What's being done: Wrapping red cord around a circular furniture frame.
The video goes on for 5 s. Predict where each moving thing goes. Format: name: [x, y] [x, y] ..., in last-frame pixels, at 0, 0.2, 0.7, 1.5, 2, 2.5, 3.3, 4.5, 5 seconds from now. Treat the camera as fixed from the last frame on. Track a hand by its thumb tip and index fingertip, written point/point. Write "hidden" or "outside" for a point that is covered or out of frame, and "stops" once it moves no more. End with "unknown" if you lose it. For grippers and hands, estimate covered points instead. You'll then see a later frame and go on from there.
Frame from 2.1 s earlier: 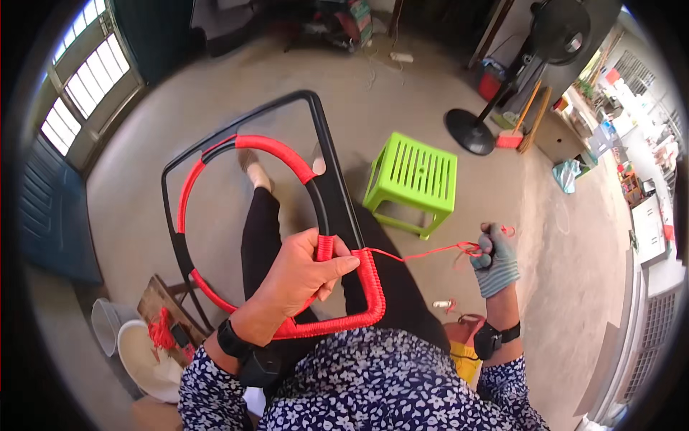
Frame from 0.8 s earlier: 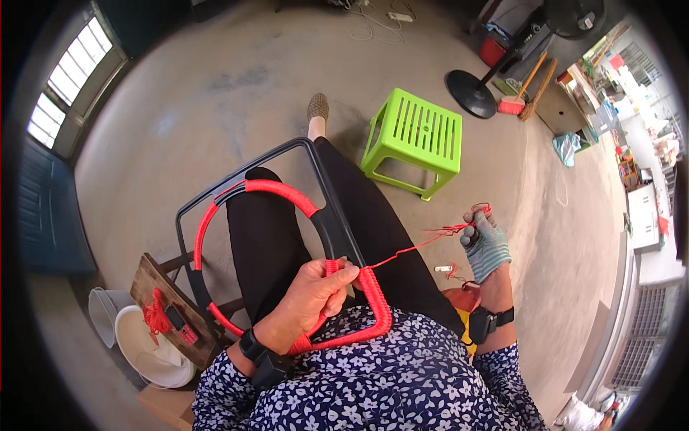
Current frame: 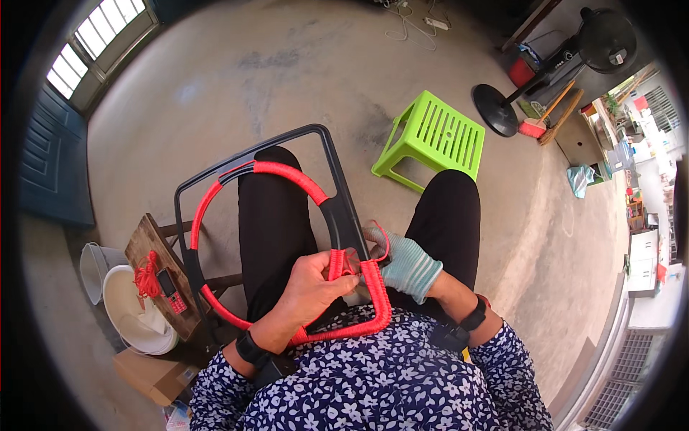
black metal frame with red-wrapped ring: [280, 237] [282, 236] [274, 233] [272, 233] [269, 232] [267, 236] [267, 233] [263, 237] [264, 239]
red wrapping cord: [379, 245] [388, 242] [390, 233] [427, 237] [449, 228] [339, 245] [435, 209] [403, 234] [359, 241]
left hand: [357, 281]/[357, 267] [353, 277]/[353, 260] [336, 260]/[342, 249] [348, 251]/[352, 258] [343, 245]/[348, 253] [339, 254]/[343, 248] [346, 260]/[345, 247] [348, 263]/[344, 253] [350, 266]/[351, 261]
right hand: [361, 275]/[361, 235] [399, 218]/[390, 204] [424, 210]/[423, 209] [499, 188]/[494, 186] [491, 167]/[492, 168] [375, 224]/[375, 211] [511, 177]/[496, 172] [415, 217]/[410, 217] [355, 255]/[349, 217]

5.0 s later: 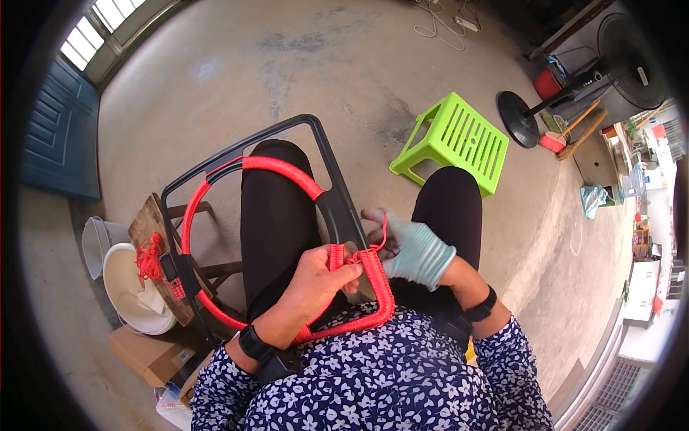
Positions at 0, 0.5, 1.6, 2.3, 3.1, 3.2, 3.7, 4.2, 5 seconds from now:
red wrapping cord: [374, 242] [355, 256] [401, 212] [426, 184] [366, 241] [364, 241] [362, 233] [362, 236] [446, 215]
left hand: [361, 268]/[363, 263] [338, 242]/[359, 256] [353, 247]/[359, 251] [344, 245]/[351, 252] [359, 262]/[359, 253] [359, 259]/[358, 249] [356, 262]/[356, 233] [355, 257]/[360, 228] [361, 256]/[357, 249]
right hand: [368, 257]/[366, 216] [371, 273]/[365, 257] [423, 198]/[409, 221] [433, 193]/[441, 180] [370, 259]/[363, 254] [373, 262]/[364, 259] [373, 239]/[368, 261] [389, 210]/[369, 250] [497, 192]/[483, 183]

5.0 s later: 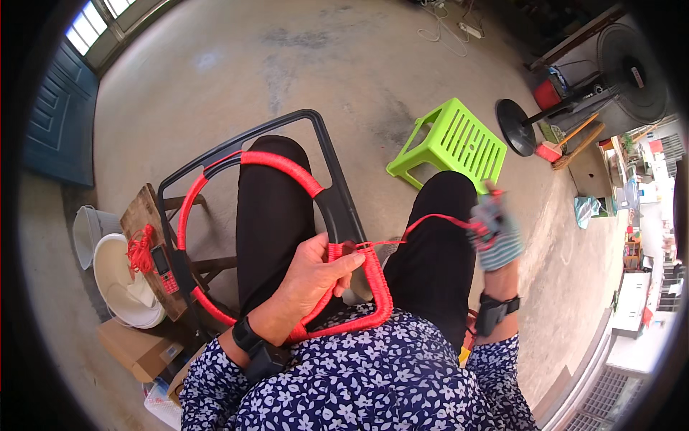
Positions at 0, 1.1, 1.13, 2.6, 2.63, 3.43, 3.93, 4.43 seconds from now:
red wrapping cord: [444, 219] [375, 238] [378, 235] [437, 193] [438, 184] [289, 222] [288, 210] [315, 225]
left hand: [359, 257]/[355, 250] [356, 267]/[357, 259] [354, 267]/[355, 259] [338, 238]/[347, 244] [335, 236]/[346, 243] [338, 249]/[328, 257] [307, 240]/[303, 226] [345, 267]/[347, 262]
right hand: [495, 198]/[481, 189] [368, 256]/[363, 218] [368, 252]/[362, 213] [466, 165]/[465, 158] [457, 166]/[456, 154] [365, 246]/[356, 241] [346, 257]/[340, 238] [349, 277]/[330, 252]

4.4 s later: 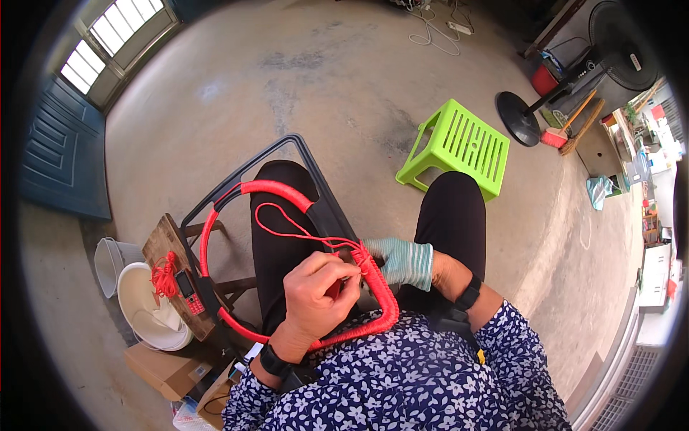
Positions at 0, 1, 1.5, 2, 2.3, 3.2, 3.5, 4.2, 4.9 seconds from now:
red wrapping cord: [323, 238] [414, 216] [400, 216] [379, 234] [386, 255] [465, 230] [449, 231] [376, 235] [363, 255]
left hand: [354, 274]/[355, 269] [358, 258]/[358, 261] [362, 255]/[360, 259] [362, 253]/[364, 257] [367, 269]/[367, 272] [381, 262]/[372, 264] [366, 261]/[366, 261] [361, 271]/[359, 261] [348, 263]/[356, 264]
right hand: [361, 284]/[342, 263] [457, 199]/[438, 188] [424, 204]/[419, 222] [381, 226]/[380, 235] [374, 261]/[378, 266] [500, 213]/[497, 217] [556, 214]/[552, 217] [364, 271]/[359, 234] [380, 261]/[376, 254]

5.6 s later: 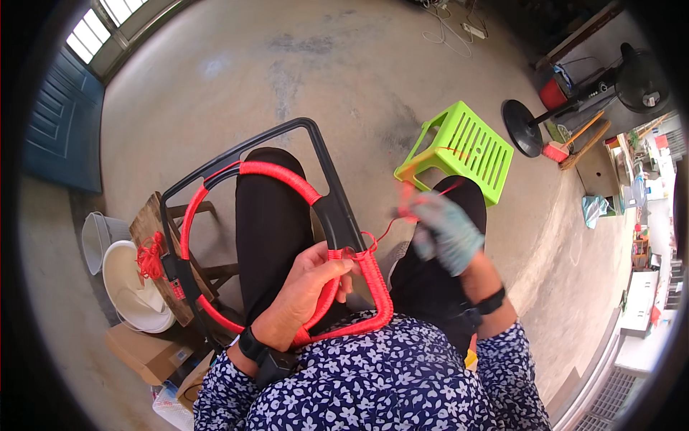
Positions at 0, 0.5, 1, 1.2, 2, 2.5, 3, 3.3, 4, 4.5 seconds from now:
red wrapping cord: [407, 205] [413, 202] [400, 200] [391, 181] [340, 247] [464, 201] [380, 243] [413, 237] [406, 214] [396, 245]
left hand: [350, 261]/[357, 257] [349, 250]/[356, 250] [354, 252]/[357, 254] [336, 241]/[350, 252] [356, 266]/[347, 250] [361, 266]/[363, 253] [360, 260]/[358, 257] stops
right hand: [420, 205]/[408, 209] [438, 188]/[428, 196] [413, 198]/[414, 192] [405, 218]/[398, 196] [364, 267]/[351, 259] [529, 187]/[522, 181] [379, 227]/[370, 240] [429, 212]/[425, 225] [447, 197]/[436, 195] [417, 241]/[426, 253]

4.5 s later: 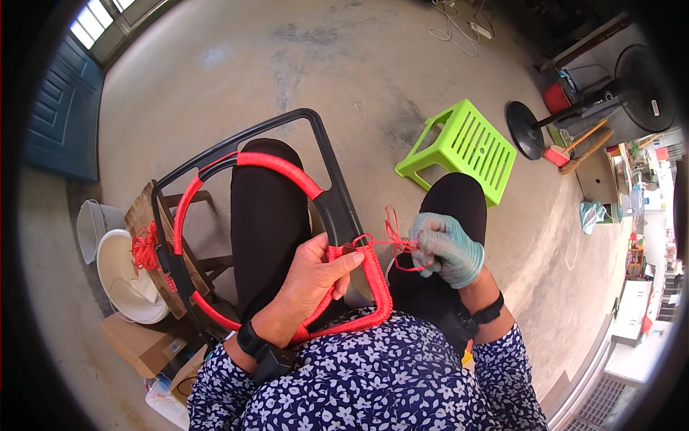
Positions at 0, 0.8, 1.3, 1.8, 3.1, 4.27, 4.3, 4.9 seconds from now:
red wrapping cord: [396, 241] [371, 245] [373, 231] [381, 230] [445, 212] [422, 214] [420, 212] [323, 200]
left hand: [360, 255]/[358, 249] [359, 270]/[359, 251] [358, 263]/[357, 257] [347, 245]/[353, 244] [344, 245]/[351, 238] [350, 242]/[355, 240] [351, 242]/[355, 240] [331, 230]/[345, 235]
right hand: [418, 238]/[427, 250] [380, 276]/[370, 262] [359, 277]/[351, 217] [372, 225]/[365, 213] [525, 168]/[511, 165] [446, 173]/[443, 190] [445, 173]/[442, 189] [358, 246]/[334, 216]

